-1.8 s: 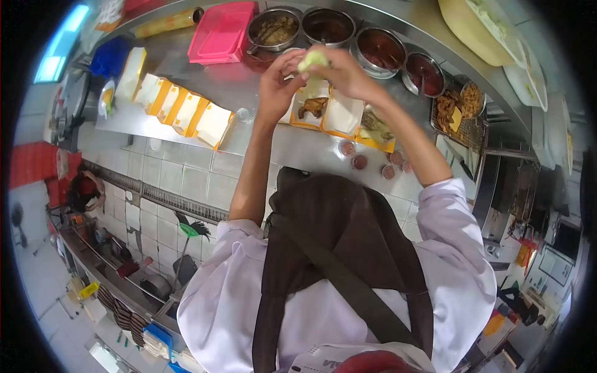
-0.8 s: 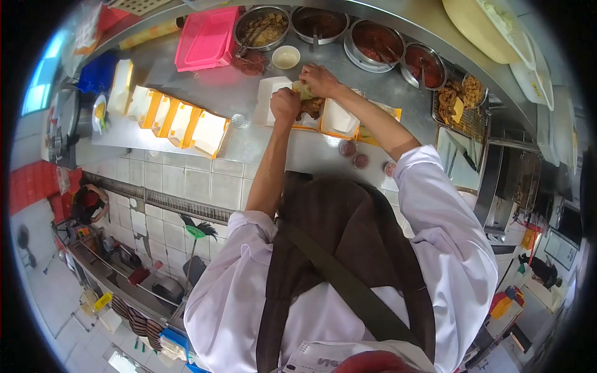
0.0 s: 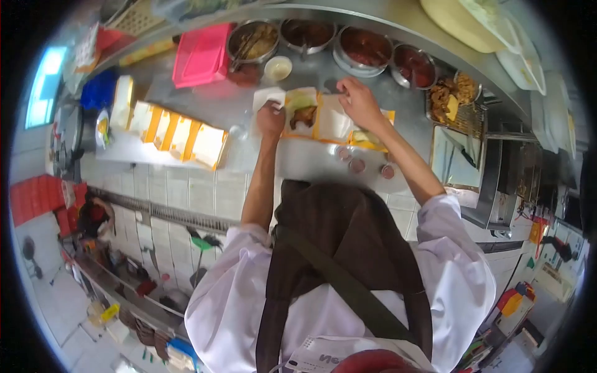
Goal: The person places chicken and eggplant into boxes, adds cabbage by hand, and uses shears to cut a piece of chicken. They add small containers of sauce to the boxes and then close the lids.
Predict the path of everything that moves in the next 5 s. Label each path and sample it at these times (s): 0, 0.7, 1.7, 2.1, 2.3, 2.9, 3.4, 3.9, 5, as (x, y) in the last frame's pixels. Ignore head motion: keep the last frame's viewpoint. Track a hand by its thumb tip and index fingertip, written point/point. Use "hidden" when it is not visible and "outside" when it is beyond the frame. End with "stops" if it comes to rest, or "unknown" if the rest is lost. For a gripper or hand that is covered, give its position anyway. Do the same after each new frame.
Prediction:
cabbage leaf: hidden hidden (253, 133) (156, 176) (139, 161) (142, 121) (156, 115) (153, 113) (145, 116)
left hand: (281, 105)/(278, 101) (258, 79)/(256, 75) (259, 162)/(232, 138) (157, 174)/(154, 171) (140, 165)/(140, 164) (135, 125)/(136, 123) (148, 117)/(147, 116) (148, 115)/(146, 115) (108, 126)/(107, 125)
right hand: (339, 95)/(342, 88) outside (261, 125)/(247, 111) (161, 180)/(151, 167) (140, 159)/(140, 157) (142, 116)/(141, 114) (152, 106)/(153, 102) (152, 100)/(152, 96) unknown

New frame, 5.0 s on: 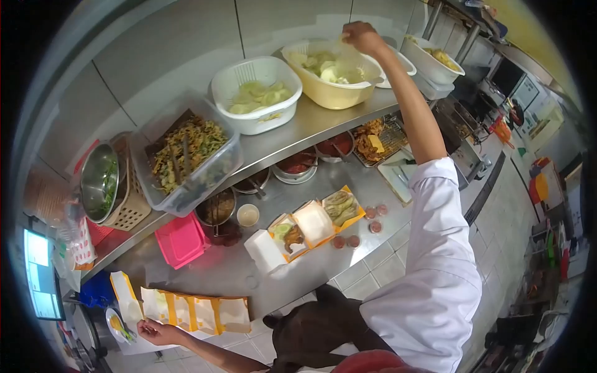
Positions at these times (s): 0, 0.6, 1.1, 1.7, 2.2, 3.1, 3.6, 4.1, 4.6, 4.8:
cabbage leaf: (347, 54) (244, 178) (182, 284) (179, 302) stops
left hand: (143, 318)/(141, 318) (220, 355)/(221, 354) (203, 333)/(199, 334) (175, 308)/(172, 307) (177, 318)/(171, 313) (172, 309)/(169, 304) (191, 278)/(189, 278) (211, 269)/(208, 268) (331, 78)/(310, 48) (329, 50)/(311, 45)
right hand: (344, 39)/(343, 33) (364, 18)/(361, 7) (179, 281)/(176, 279) (170, 286)/(168, 285) (174, 298)/(173, 298) (166, 286)/(166, 280) (339, 67)/(334, 58) (346, 42)/(354, 37) (343, 34)/(350, 35) (339, 42)/(344, 41)

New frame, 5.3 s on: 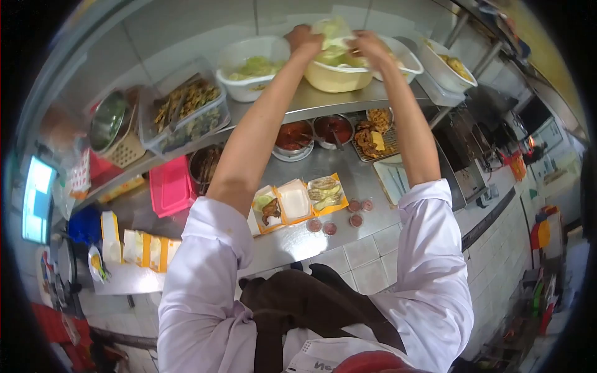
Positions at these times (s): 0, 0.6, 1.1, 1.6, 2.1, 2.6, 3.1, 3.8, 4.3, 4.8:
cabbage leaf: (333, 33) (183, 233) (175, 248) (175, 249) (175, 252) stops
cabbage leaf: hidden hidden hidden hidden hidden hidden (348, 12) (192, 254) stops
left hand: (323, 32)/(314, 28) (173, 239)/(170, 237) (173, 259)/(170, 253) (169, 244)/(167, 242) (165, 213)/(166, 214) (182, 197)/(182, 197) (193, 190)/(190, 189) (194, 254)/(197, 249) (200, 263)/(194, 255) (205, 258)/(195, 247)
right hand: (347, 37)/(347, 33) (179, 228)/(175, 224) (168, 239)/(167, 238) (172, 165)/(170, 162) (352, 51)/(351, 47) (339, 45)/(337, 38) (356, 6)/(359, 4) (205, 254)/(201, 247) (196, 240)/(193, 241) (192, 243)/(187, 235)

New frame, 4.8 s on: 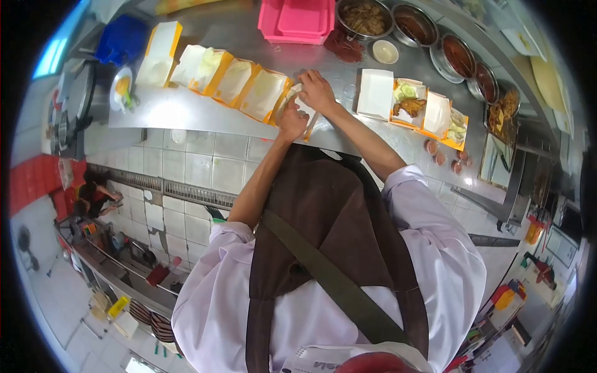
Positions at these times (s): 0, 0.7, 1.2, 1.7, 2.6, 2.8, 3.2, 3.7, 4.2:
cabbage leaf: (298, 99) (297, 112) stops
cucumber slices: hidden hidden hidden outside (450, 100) (278, 79) (199, 65) (212, 62) (210, 60)
left hand: (306, 113)/(296, 94) (373, 90)/(379, 79) (453, 104)/(458, 96) (447, 92)/(453, 85) (395, 116)/(385, 85) (286, 92)/(266, 79) (198, 67)/(192, 64) (203, 62)/(201, 60) (190, 57)/(183, 55)

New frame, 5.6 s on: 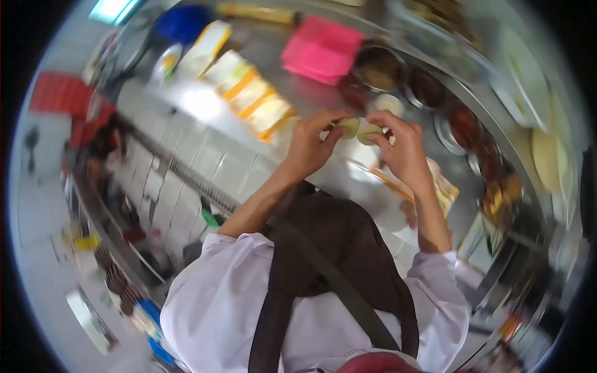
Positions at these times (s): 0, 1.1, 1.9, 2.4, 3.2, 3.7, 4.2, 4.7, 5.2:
cucumber slices: (359, 130) (257, 88) stops
cucumber slices: hidden hidden hidden hidden (536, 63) (278, 130) (276, 107) stops
left hand: (343, 129)/(348, 115) (248, 91)/(248, 84) (242, 67)/(241, 59) (292, 110)/(285, 99) (269, 133)/(261, 122) (268, 129)/(267, 120) (268, 108)/(269, 100) (262, 110)/(264, 101) (283, 108)/(285, 101)
right hand: (375, 137)/(373, 118) (263, 84)/(263, 75) (521, 88)/(517, 65) (515, 77)/(514, 63) (541, 74)/(538, 57) (284, 123)/(277, 114) (277, 103)/(273, 99) (323, 89)/(318, 87) (522, 91)/(518, 81)

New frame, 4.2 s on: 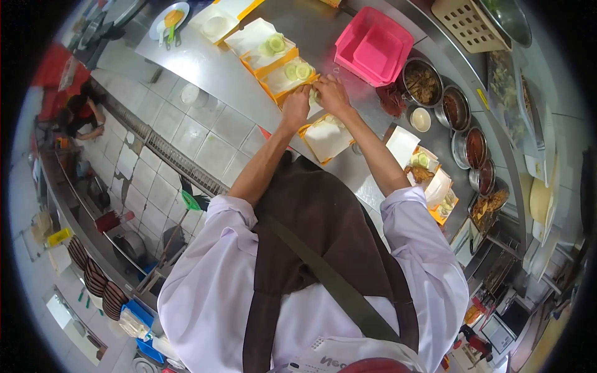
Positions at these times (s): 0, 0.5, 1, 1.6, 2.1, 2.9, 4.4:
left hand: (308, 95)/(311, 86) (303, 96)/(307, 87) (358, 110)/(365, 105) (368, 117)/(375, 110) (339, 109)/(341, 99) (333, 139)/(336, 129) (337, 129)/(341, 126)
right hand: (321, 92)/(316, 86) (455, 136)/(459, 137) (538, 151)/(537, 142) (536, 129)/(537, 114) (566, 164)/(570, 158) (338, 137)/(335, 129) (370, 163)/(378, 155)

